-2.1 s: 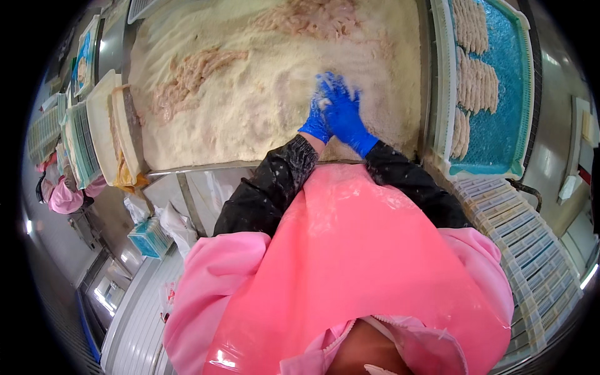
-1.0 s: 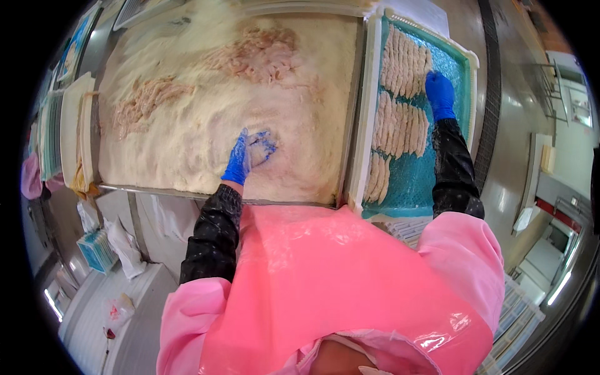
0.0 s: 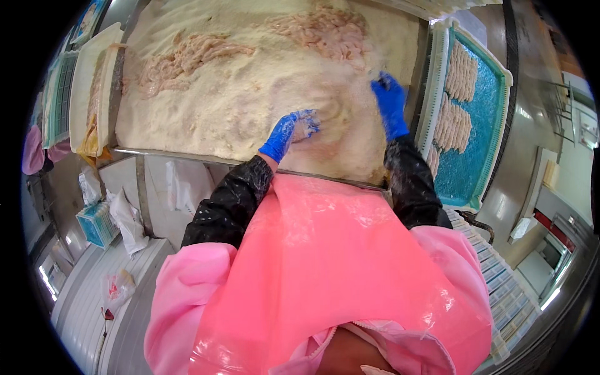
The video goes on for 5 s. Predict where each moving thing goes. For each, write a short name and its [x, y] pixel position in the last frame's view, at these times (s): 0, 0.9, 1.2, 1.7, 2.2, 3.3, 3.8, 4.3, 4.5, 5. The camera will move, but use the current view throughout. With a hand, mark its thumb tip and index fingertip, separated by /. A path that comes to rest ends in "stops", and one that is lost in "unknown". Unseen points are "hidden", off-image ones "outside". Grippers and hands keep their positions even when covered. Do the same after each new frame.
breaded chicken strip: [373, 75] [345, 114] [344, 107] [347, 117] [350, 128] [472, 135] stops
long breaded chicken strip: hidden hidden hidden hidden hidden hidden hidden hidden [313, 91] [296, 109]
left hand: [301, 112]/[315, 111] [303, 104]/[315, 94] [336, 84]/[336, 75] [324, 98]/[342, 101] [330, 111]/[344, 116] [312, 114]/[316, 110] [310, 114]/[314, 110] [300, 96]/[299, 80] [300, 96]/[304, 85] [288, 97]/[298, 90]
right hand: [371, 84]/[371, 75] [348, 138]/[352, 134] [350, 98]/[356, 85] [334, 115]/[342, 98] [362, 121]/[354, 119] [466, 153]/[462, 146] [470, 147]/[469, 146] [366, 107]/[354, 97] [339, 101]/[328, 93] [340, 110]/[336, 98]

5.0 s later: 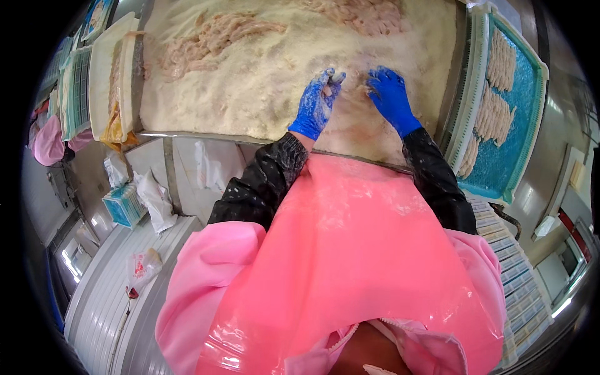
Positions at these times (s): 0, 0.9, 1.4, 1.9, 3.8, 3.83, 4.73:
long breaded chicken strip: [329, 89] [358, 96] [367, 105] [369, 93] [329, 101] [329, 100] [310, 98]
left hand: [320, 77]/[330, 69] [338, 87]/[363, 85] [363, 88]/[378, 77] [370, 89]/[370, 69] [325, 87]/[332, 74] [325, 88]/[332, 74] [303, 82]/[309, 70]
right hand: [374, 90]/[370, 78] [370, 96]/[368, 86] [370, 109]/[376, 92] [379, 90]/[373, 66] [400, 32]/[403, 23] [403, 32]/[405, 24] [342, 55]/[343, 43]

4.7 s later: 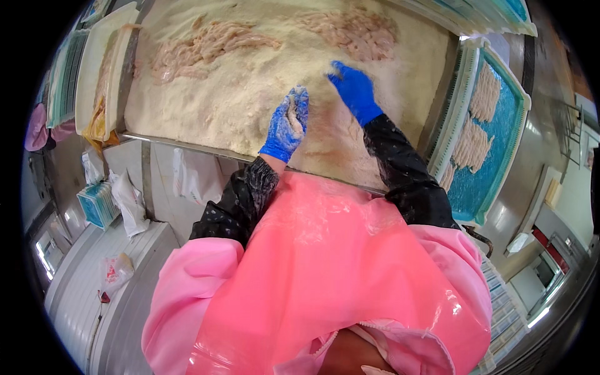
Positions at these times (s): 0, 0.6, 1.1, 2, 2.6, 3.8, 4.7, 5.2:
long breaded chicken strip: [293, 117] [284, 121] [276, 113] [290, 110] [352, 128] [497, 167] [488, 156] [488, 156]
breaded chicken strip: [363, 103] [363, 103] [363, 103] [363, 103] [363, 103] [363, 103] [363, 103] [351, 110]
left hand: [289, 101]/[296, 89] [279, 104]/[286, 93] [268, 96]/[275, 83] [299, 101]/[281, 73] [357, 106]/[358, 81] [456, 139]/[451, 118] [300, 93]/[292, 74] [341, 101]/[349, 97]
right hand: [331, 78]/[333, 65] [330, 74]/[335, 66] [338, 94]/[340, 82] [306, 123]/[306, 120] [374, 133]/[378, 107] [508, 170]/[500, 146] [407, 119]/[408, 104] [361, 105]/[372, 88]

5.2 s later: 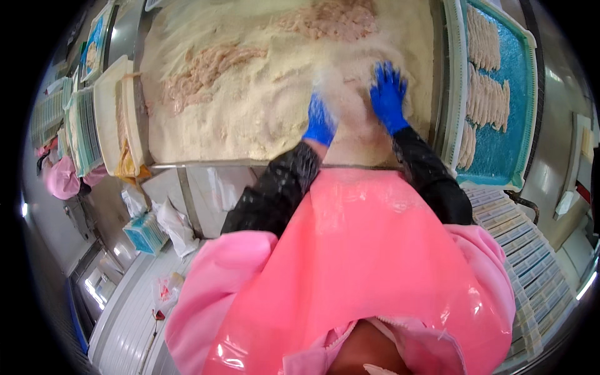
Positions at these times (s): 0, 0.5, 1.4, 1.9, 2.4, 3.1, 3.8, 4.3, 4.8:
breaded chicken strip: [351, 96] [343, 103] [499, 44] [500, 47] stops
breaded chicken strip: hidden hidden hidden hidden [367, 29] [351, 98] [351, 98] [358, 106] [501, 88]
left hand: [341, 87]/[349, 82] [331, 87]/[350, 83] [318, 93]/[337, 101] [325, 95]/[341, 99] [331, 119]/[335, 108] [323, 109]/[332, 105] [330, 93]/[338, 87] [350, 103]/[363, 102] [324, 91]/[347, 104]
right hand: [364, 86]/[369, 66] [340, 109]/[342, 88] [503, 49]/[506, 48] [469, 19]/[463, 6] [369, 40]/[369, 28] [369, 96]/[359, 86] [360, 99]/[374, 79] [352, 109]/[357, 93] [506, 92]/[498, 87]

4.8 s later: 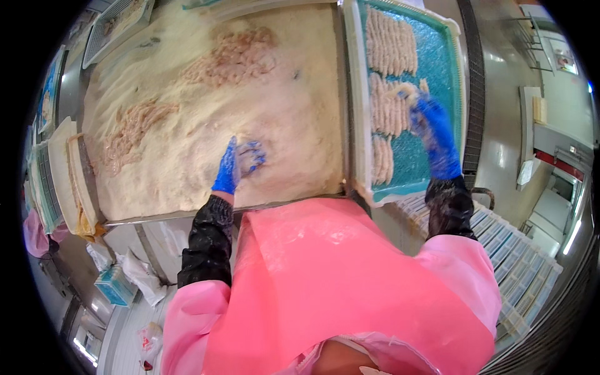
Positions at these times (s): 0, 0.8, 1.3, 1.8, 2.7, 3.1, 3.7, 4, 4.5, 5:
breaded chicken strip: [409, 92] [418, 42] [417, 48] stops
short breaded chicken strip: hidden hidden [274, 82] hidden hidden [224, 143] [208, 148] [214, 150] stops
left hand: [234, 137]/[258, 144] [231, 136]/[253, 144] [239, 143]/[258, 141] [242, 150]/[258, 148] [233, 127]/[255, 118] [232, 143]/[235, 136] [195, 142]/[202, 128] [199, 141]/[205, 126] [199, 144]/[203, 128] [198, 136]/[196, 123]
right hand: [415, 95]/[407, 91] [419, 23]/[420, 20] [276, 85]/[281, 74] [270, 68]/[271, 65] [249, 124]/[245, 106] [254, 75]/[253, 66] [273, 114]/[271, 101] [249, 109]/[247, 99] [227, 95]/[230, 87] [225, 162]/[224, 152]

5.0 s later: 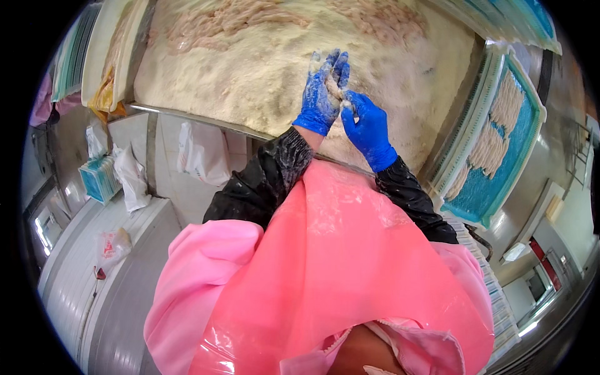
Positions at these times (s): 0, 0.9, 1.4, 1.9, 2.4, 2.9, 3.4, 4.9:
short breaded chicken strip: [336, 90] [320, 92] [267, 88] [288, 78] [367, 92] [430, 147] [460, 182] hidden
left hand: [326, 64]/[321, 50] [322, 75]/[330, 62] [259, 74]/[266, 58] [271, 60]/[278, 44] [355, 75]/[358, 58] [455, 121]/[457, 97] [438, 127]/[435, 98] [336, 90]/[343, 79]
right hand: [343, 106]/[346, 95] [350, 72]/[356, 50] [315, 53]/[313, 46] [305, 86]/[306, 74] [388, 97]/[392, 64] [470, 150]/[468, 115] [471, 190]/[472, 172] [417, 46]/[411, 44]

